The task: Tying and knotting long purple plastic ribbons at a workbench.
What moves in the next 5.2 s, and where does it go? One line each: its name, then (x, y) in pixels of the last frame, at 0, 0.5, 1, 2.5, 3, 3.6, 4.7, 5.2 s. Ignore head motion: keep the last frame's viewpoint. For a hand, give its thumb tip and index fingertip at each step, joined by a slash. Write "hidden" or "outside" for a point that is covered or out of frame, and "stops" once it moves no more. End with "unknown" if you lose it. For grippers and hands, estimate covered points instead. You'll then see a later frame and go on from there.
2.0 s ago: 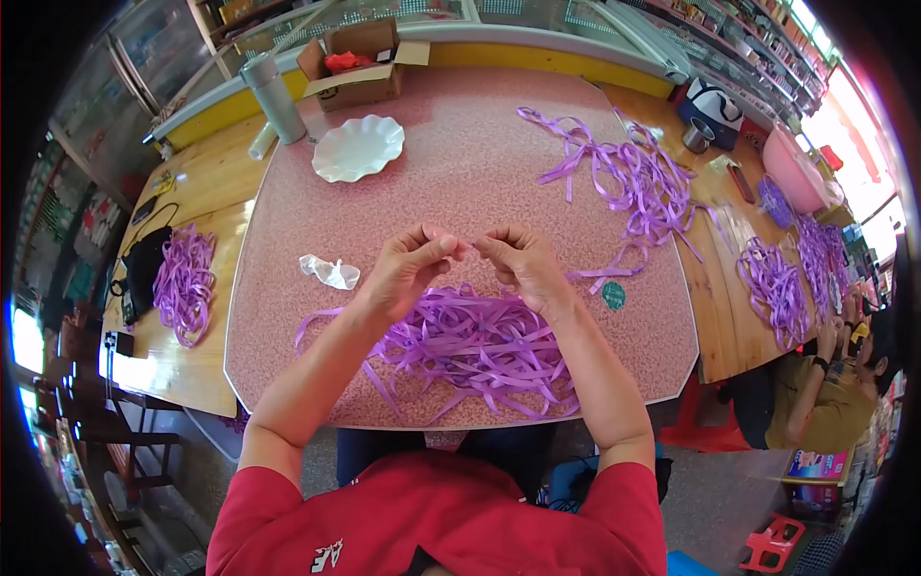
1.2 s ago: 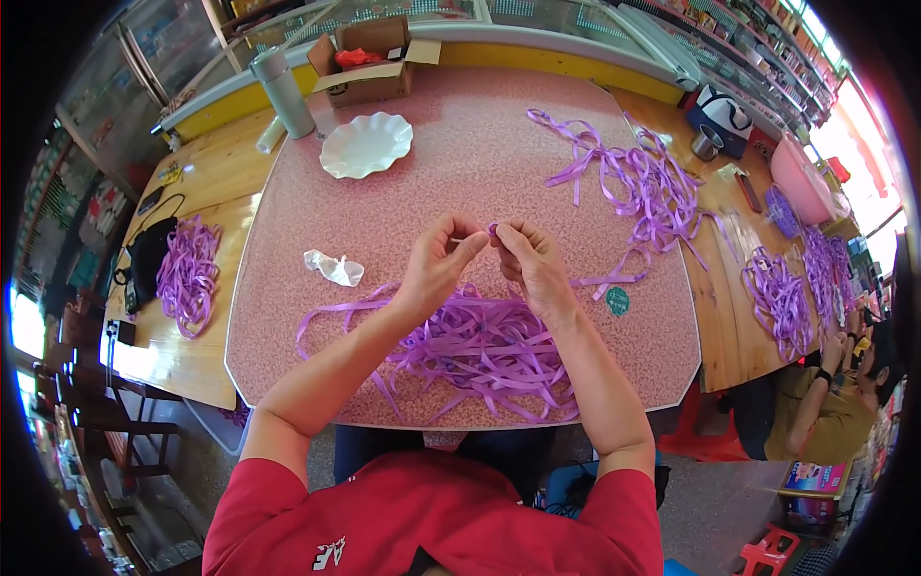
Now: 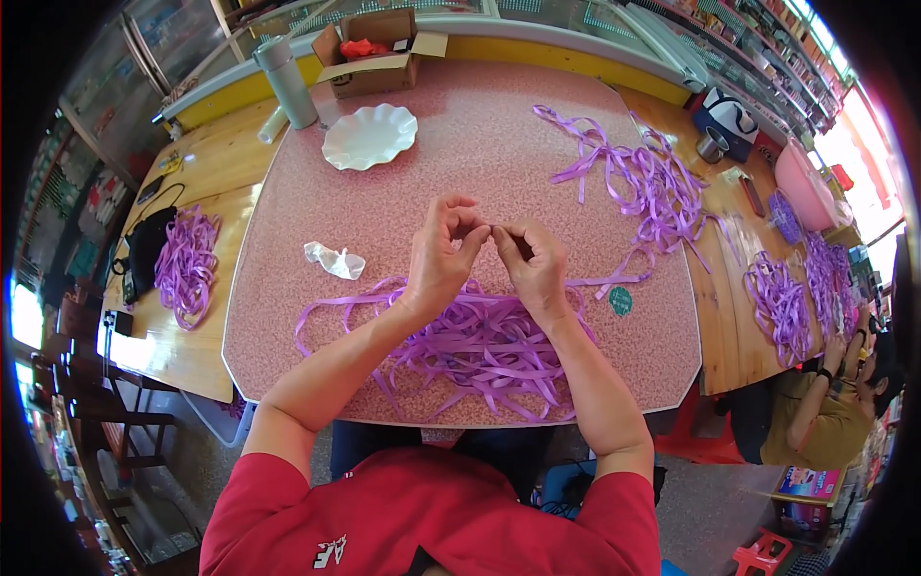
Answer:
long purple ribbon: (581, 284) (581, 282) (583, 283) (591, 283) (589, 283) (628, 266) (551, 305) (545, 310)
left hand: (482, 228)/(470, 210) (480, 234)/(478, 227) (487, 233)/(484, 228) (476, 238)/(480, 225) (456, 266)/(452, 263) (525, 276)/(540, 264) (424, 292)/(422, 287) (420, 281)/(424, 283)
right hand: (500, 233)/(502, 231) (499, 232)/(496, 240) (502, 229)/(497, 239) (503, 237)/(500, 240) (483, 251)/(486, 250) (802, 233)/(782, 223) (441, 300)/(433, 274) (441, 293)/(435, 283)

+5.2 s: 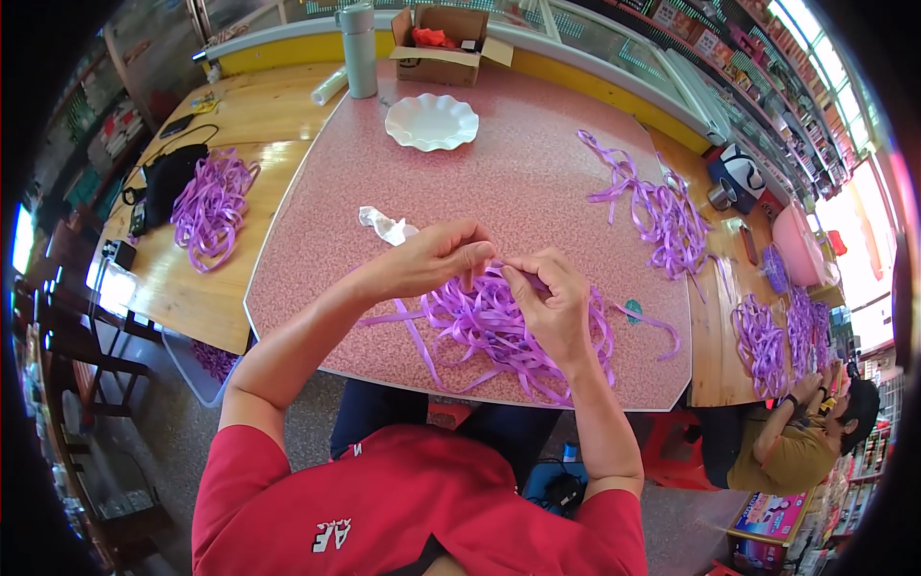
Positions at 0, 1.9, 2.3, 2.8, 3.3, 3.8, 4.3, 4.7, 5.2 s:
long purple ribbon: (596, 300) (608, 303) (607, 306) (597, 311) (610, 312) (607, 313) stops
left hand: (496, 257)/(490, 261) (513, 274)/(513, 262) (500, 288)/(517, 280) (515, 277)/(510, 267) (512, 256)/(516, 269) (513, 271)/(514, 269) (514, 277)/(527, 265) (516, 270)/(519, 256) (516, 263)/(516, 263)
right hand: (509, 271)/(507, 262) (526, 279)/(522, 278) (529, 268)/(524, 286) (529, 266)/(523, 268) (532, 279)/(537, 274) (531, 274)/(538, 269) (541, 271)/(534, 272) (539, 270)/(534, 270) (531, 269)/(530, 269)

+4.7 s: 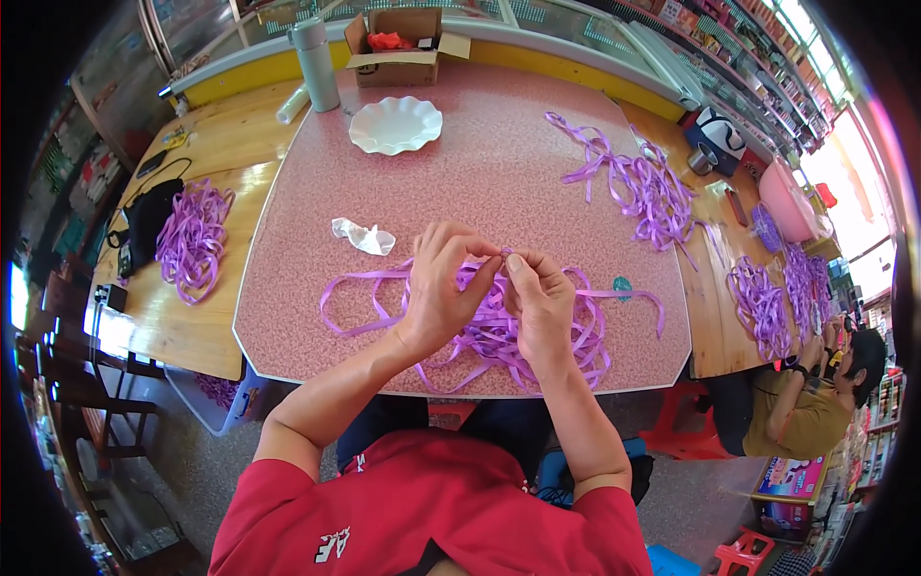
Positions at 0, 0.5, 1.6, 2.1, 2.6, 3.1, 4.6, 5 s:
long purple ribbon: (587, 292) (585, 290) (591, 290) (605, 293) (609, 292) (612, 292) (604, 300) (608, 303)
left hand: (491, 262)/(491, 247) (491, 255)/(491, 256) (492, 262)/(492, 251) (501, 272)/(498, 263) (502, 275)/(501, 267) (497, 281)/(501, 264) (509, 307)/(512, 293) (504, 308)/(507, 308)
right hand: (514, 259)/(510, 260) (507, 260)/(506, 259) (512, 260)/(506, 257) (519, 273)/(519, 267) (519, 274)/(519, 268) (524, 280)/(525, 275) (527, 314)/(523, 291) (521, 312)/(523, 298)

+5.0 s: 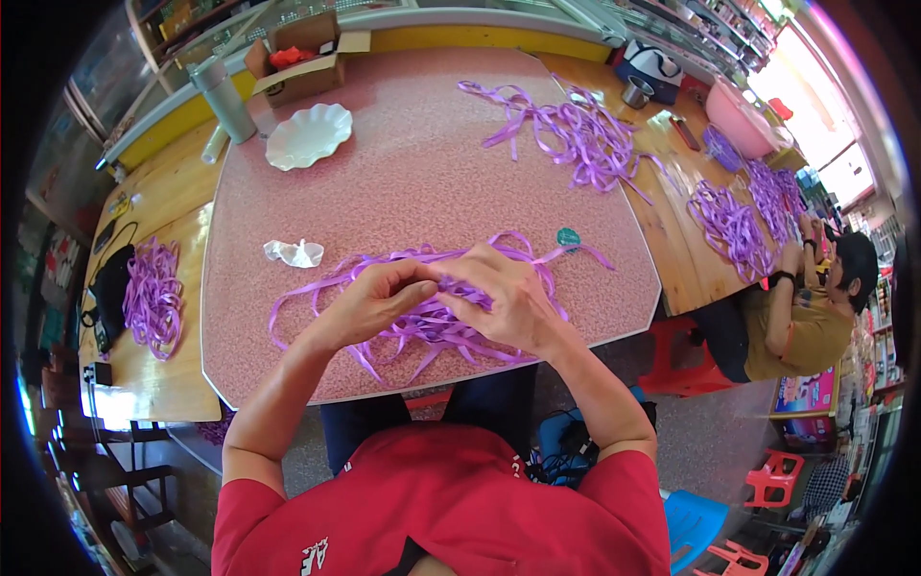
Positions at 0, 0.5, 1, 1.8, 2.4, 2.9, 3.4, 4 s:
long purple ribbon: (541, 259) (453, 256) (403, 229) (415, 243) (398, 242) (466, 226) (463, 224) (451, 286)
left hand: (432, 290)/(439, 289) (296, 270)/(296, 277) (201, 229)/(207, 244) (533, 312)/(537, 275) (486, 273)/(529, 269) (322, 197)/(344, 184) (292, 200)/(313, 184) (384, 232)/(406, 224)
right hand: (447, 291)/(445, 276) (517, 253)/(519, 248) (598, 246)/(596, 242) (537, 295)/(538, 273) (512, 303)/(518, 284) (701, 297)/(692, 275) (722, 263)/(715, 254) (603, 232)/(603, 206)

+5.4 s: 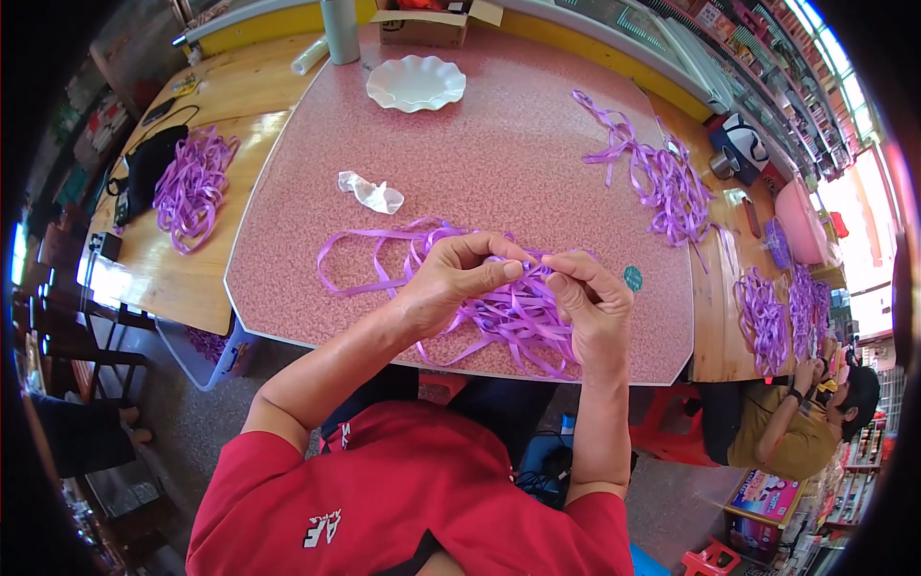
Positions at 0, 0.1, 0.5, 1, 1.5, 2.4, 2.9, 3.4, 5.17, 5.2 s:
long purple ribbon: (534, 266) (534, 268) (533, 268) (531, 274) (535, 285) (533, 282) (547, 257) hidden hidden hidden
long purple ribbon: hidden hidden hidden hidden hidden hidden hidden (593, 162) (599, 182) (593, 179)
left hand: (520, 266)/(526, 262) (520, 268)/(526, 263) (522, 271)/(526, 266) (522, 276)/(525, 267) (521, 291)/(524, 286) (524, 291)/(528, 285) (506, 270)/(509, 258) (495, 267)/(501, 251) (441, 114)/(422, 94) (435, 116)/(416, 96)
right hand: (546, 279)/(549, 257) (543, 279)/(548, 257) (544, 276)/(549, 266) (542, 285)/(544, 276) (542, 292)/(547, 283) (541, 290)/(543, 274) (627, 231)/(622, 218) (594, 163)/(596, 158) (572, 215)/(574, 212) (573, 217)/(575, 214)

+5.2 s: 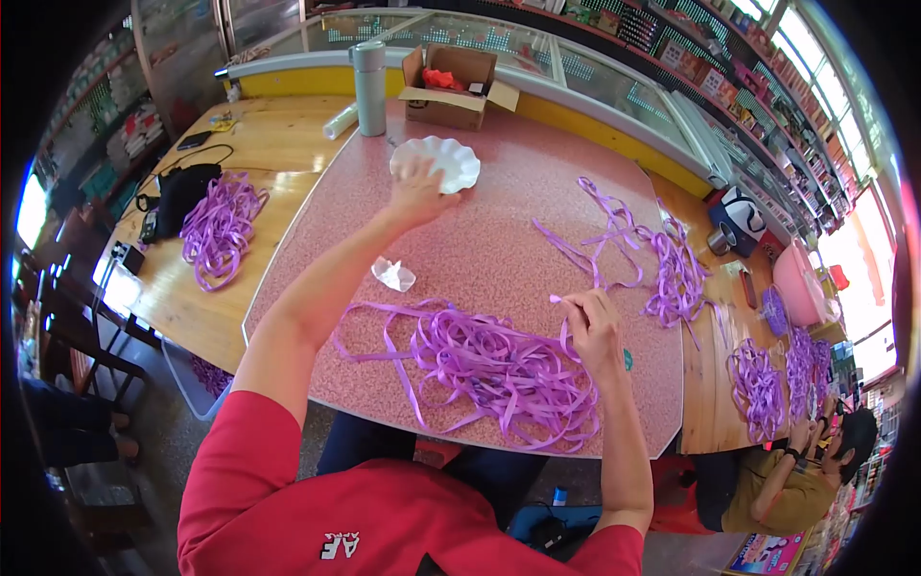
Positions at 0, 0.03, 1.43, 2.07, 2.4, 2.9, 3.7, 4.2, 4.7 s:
long purple ribbon: (594, 271) (589, 268) (615, 326) (618, 326) (618, 326) (627, 314) (617, 328) stops
left hand: (458, 197)/(442, 175) (452, 199)/(436, 177) (526, 317)/(523, 332) (529, 332)/(542, 314) (526, 326)/(530, 315) (510, 321)/(508, 324) (522, 328)/(522, 318) (524, 334)/(523, 323) (517, 303)/(526, 313)
right hand: (568, 301)/(570, 298) (569, 303)/(571, 300) (536, 329)/(540, 321) (542, 328)/(544, 324) (539, 329)/(543, 323) (556, 327)/(561, 315) (535, 326)/(535, 318) (534, 317)/(527, 324) (532, 334)/(535, 329)

